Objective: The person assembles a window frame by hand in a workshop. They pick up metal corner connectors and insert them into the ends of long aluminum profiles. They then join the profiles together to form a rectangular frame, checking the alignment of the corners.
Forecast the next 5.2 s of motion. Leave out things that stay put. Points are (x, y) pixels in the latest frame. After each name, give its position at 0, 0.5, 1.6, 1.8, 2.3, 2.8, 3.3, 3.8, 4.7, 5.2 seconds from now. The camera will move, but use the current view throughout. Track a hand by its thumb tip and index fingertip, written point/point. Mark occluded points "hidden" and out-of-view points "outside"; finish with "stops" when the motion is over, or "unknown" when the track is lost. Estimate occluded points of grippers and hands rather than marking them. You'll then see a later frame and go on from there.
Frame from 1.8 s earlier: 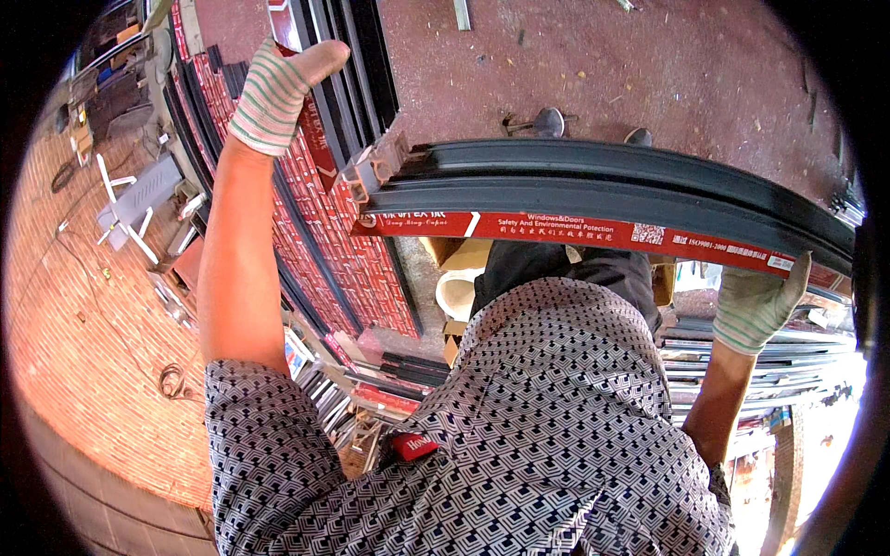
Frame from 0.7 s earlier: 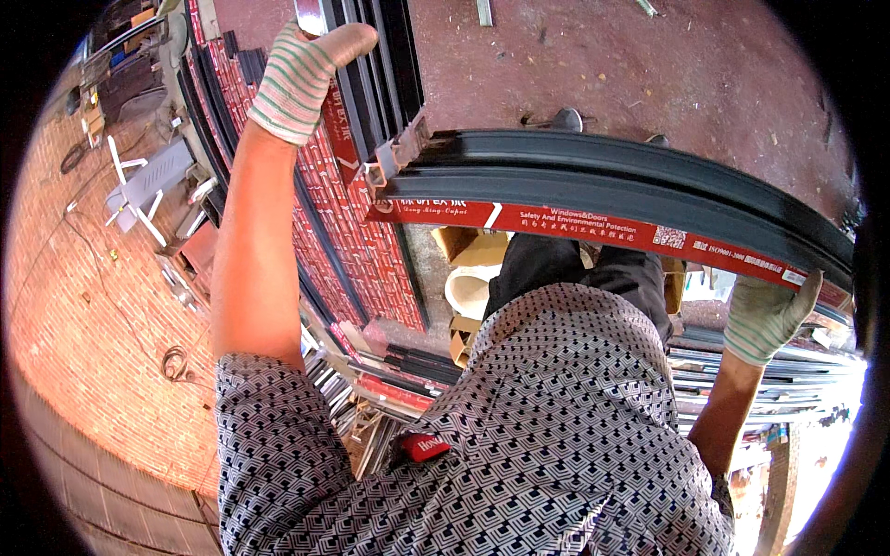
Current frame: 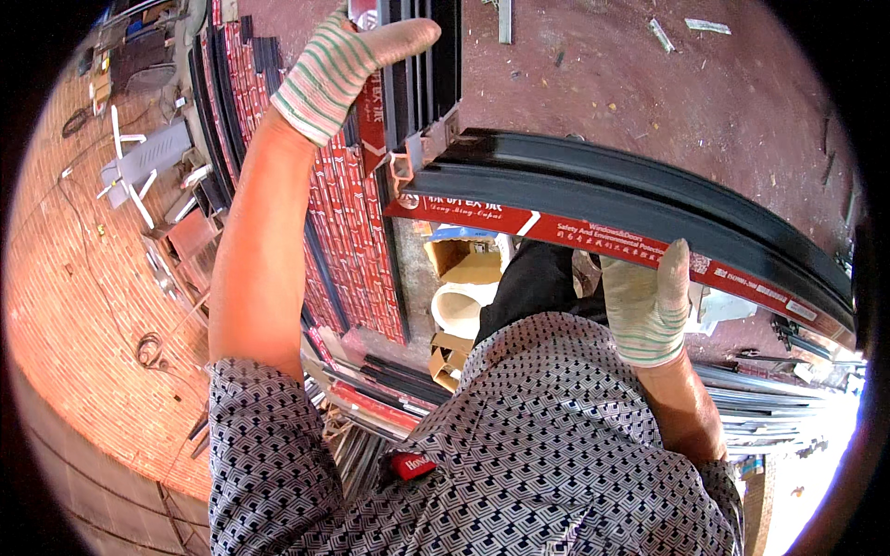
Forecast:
black aluminum profile with red film: (626, 202) (620, 194) (620, 193) (620, 190) (629, 195) (628, 195) (635, 193) (648, 188) (816, 273) (679, 204)
black aluminum profile with red film: (414, 76) (419, 79) (417, 73) (415, 74) (416, 69) (416, 76) (413, 75) (416, 66) hidden (444, 1)
left hand: (394, 33)/(407, 29) (431, 13)/(426, 17) (432, 4)/(424, 16) (426, 4)/(424, 13) outside/(423, 8) outside/(426, 5) outside/(431, 11) outside (419, 10)/(423, 20) (468, 35)/(474, 24)
right hand: (686, 256)/(653, 208) (694, 260)/(663, 230) (704, 251)/(667, 217) (697, 257)/(653, 214) (700, 261)/(669, 214) (693, 264)/(665, 218) (695, 267)/(670, 217) (707, 247)/(677, 224) (630, 198)/(631, 171) (691, 235)/(680, 188)

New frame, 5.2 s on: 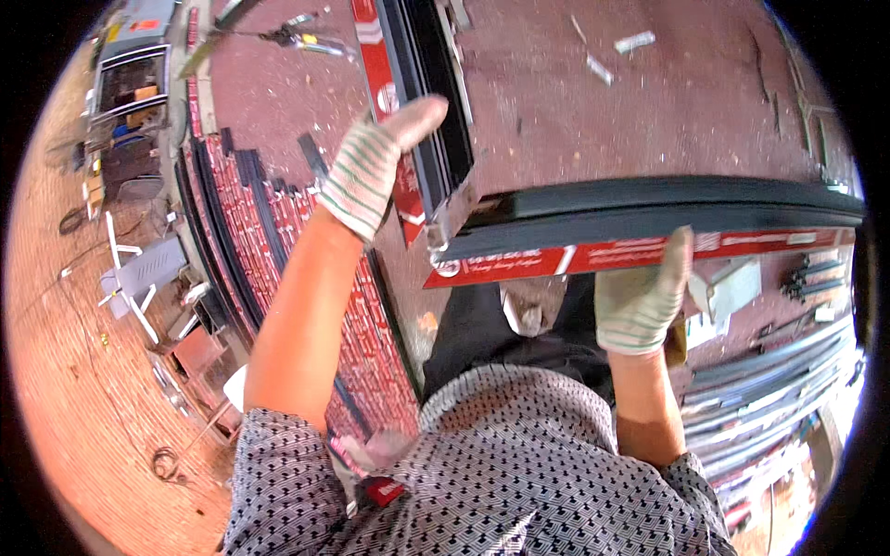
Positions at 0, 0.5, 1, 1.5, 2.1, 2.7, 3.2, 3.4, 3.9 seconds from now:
black aluminum profile with red film: (667, 220) (627, 225) (618, 216) (616, 221) (605, 219) (599, 229) (605, 239) (609, 241) (625, 256)
black aluminum profile with red film: (410, 83) (420, 92) (389, 70) (388, 70) (367, 72) (361, 68) (369, 80) (373, 82) (389, 91)
left hand: (438, 113)/(441, 102) (472, 104)/(470, 112) (439, 104)/(443, 105) (429, 109)/(431, 102) (419, 105)/(424, 105) (417, 107)/(420, 113) (429, 119)/(430, 116) (433, 122)/(436, 115) (429, 123)/(445, 121)
right hand: (687, 244)/(664, 204) (694, 247)/(675, 200) (688, 245)/(662, 191) (688, 252)/(662, 193) (702, 250)/(668, 190) (676, 267)/(669, 232) (682, 269)/(679, 231) (679, 245)/(673, 201) (677, 217)/(670, 193)

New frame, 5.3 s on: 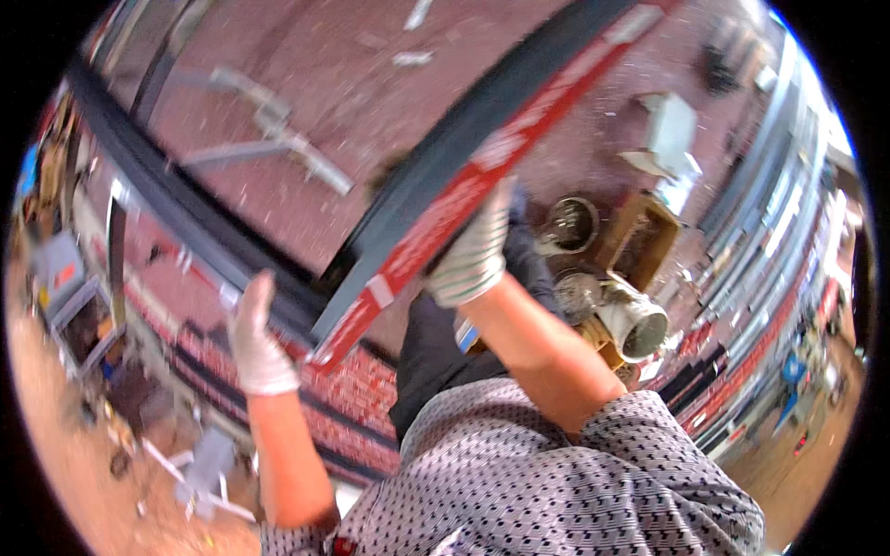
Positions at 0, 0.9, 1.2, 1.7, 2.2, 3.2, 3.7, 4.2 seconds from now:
black aluminum profile with red film: (494, 132) outside outside hidden hidden hidden hidden hidden
left hand: (256, 283)/(270, 267) (227, 104)/(202, 123) outside unknown
right hand: (518, 160)/(427, 148) (735, 152)/(730, 146) unknown

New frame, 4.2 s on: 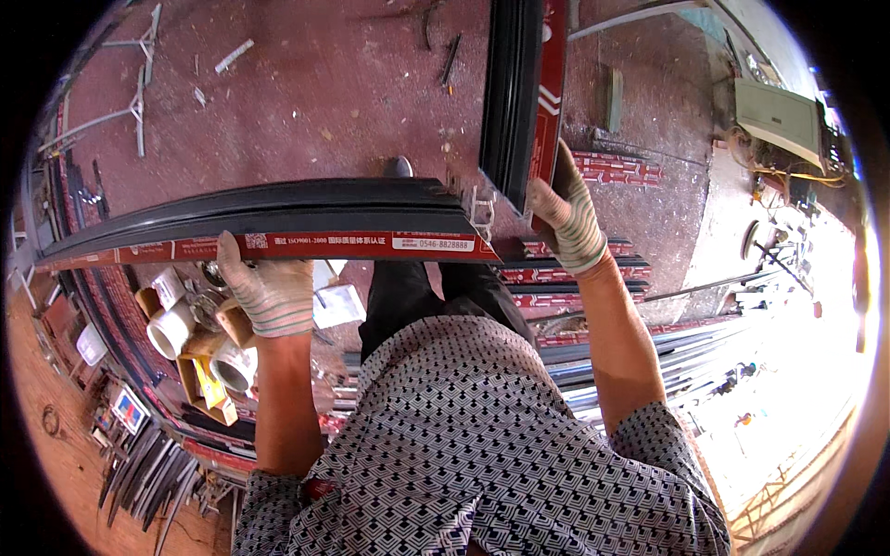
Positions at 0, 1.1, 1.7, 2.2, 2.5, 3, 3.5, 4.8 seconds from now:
black aluminum profile with red film: (250, 222) (293, 221) (313, 220) (333, 205) (330, 212) (323, 226) (325, 231) (315, 243)
black aluminum profile with red film: (526, 90) (550, 96) (570, 69) (577, 60) (573, 63) (571, 76) (575, 81) (557, 117)
left hand: (225, 239)/(245, 204) (243, 238)/(247, 212) (237, 239)/(246, 217) (233, 239)/(239, 215) (242, 239)/(254, 208) (353, 270)/(348, 238) (348, 267)/(352, 237) (329, 267)/(334, 241)
right hand: (533, 184)/(536, 129) (522, 154)/(519, 130) (531, 148)/(514, 131) (511, 151)/(491, 141) (504, 162)/(494, 132) (474, 103)/(474, 91) (482, 106)/(480, 94) (485, 105)/(478, 94)

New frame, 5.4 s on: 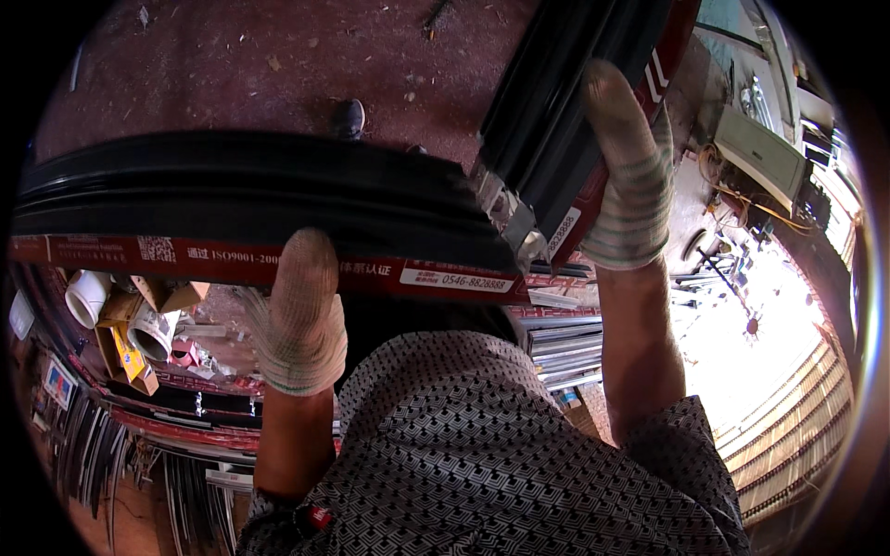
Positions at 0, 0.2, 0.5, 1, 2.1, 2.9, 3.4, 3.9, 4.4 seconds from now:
black aluminum profile with red film: (243, 208) (244, 210) (243, 213) (249, 191) (228, 146) (53, 170) (56, 157) (55, 145) hidden
black aluminum profile with red film: (577, 104) (574, 101) (585, 107) (583, 109) (568, 73) hidden hidden hidden hidden
left hand: (308, 270)/(295, 225) (293, 258)/(294, 202) (296, 265)/(269, 212) (340, 247)/(303, 203) (320, 155)/(327, 127) (117, 113)/(160, 94) unknown
right hand: (609, 89)/(573, 65) (606, 78)/(576, 57) (616, 90)/(579, 68) (609, 95)/(572, 71) (574, 83)/(578, 48) (555, 67)/(572, 43) (572, 65)/(574, 52) (594, 56)/(604, 51) (653, 23)/(638, 28)

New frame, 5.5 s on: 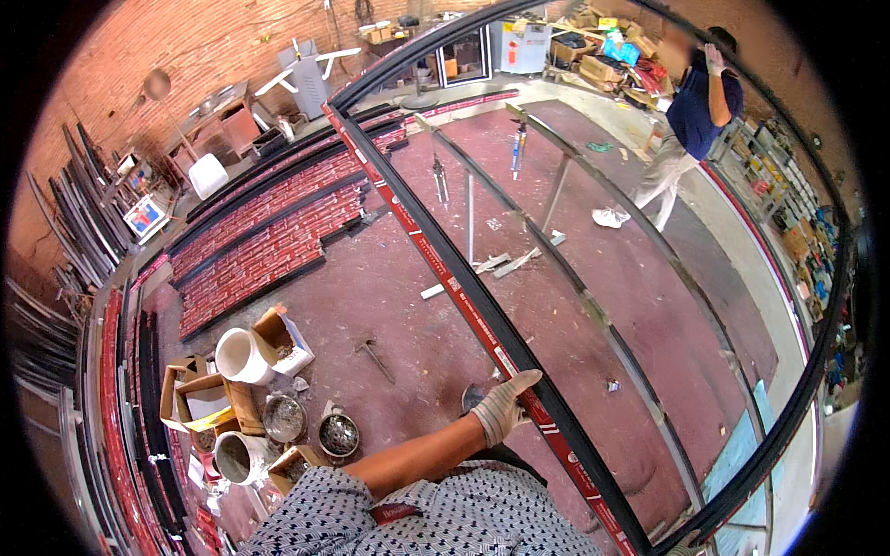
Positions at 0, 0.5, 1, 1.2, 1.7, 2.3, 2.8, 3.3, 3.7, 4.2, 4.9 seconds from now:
black aluminum profile with red film: (487, 327) (459, 217) (405, 141) (388, 126) (376, 104) (387, 88) (408, 82) (441, 78) (483, 70) (523, 64) (570, 61)
black aluminum profile with red film: (431, 39) (338, 32) (298, 35) (304, 24) (324, 18) outside (411, 12) (432, 19) (460, 9) (487, 5) (523, 4)
black aluminum profile with red film: (807, 396) (777, 343) (726, 251) (707, 205) (668, 137) (625, 104) (651, 89) (656, 65) (631, 49) (608, 32) (641, 37)
left hand: (536, 376)/(540, 378) (502, 245)/(508, 258) (433, 153)/(441, 164) (413, 134)/(421, 146) (390, 108)/(395, 115) (400, 93)/(401, 97) (426, 85)/(429, 93) (460, 77)/(463, 84) (498, 69)/(500, 77) (536, 68)/(539, 74) (581, 62)/(586, 67)
right hand: (702, 532)/(701, 531) (703, 434)/(703, 450) (668, 336)/(683, 364) (641, 300)/(661, 333) (596, 243)/(621, 278) (556, 184)/(579, 206) (588, 174)/(611, 174) (626, 115)/(647, 120) (608, 85)/(624, 77) (538, 65)/(549, 61) (595, 68)/(600, 66)

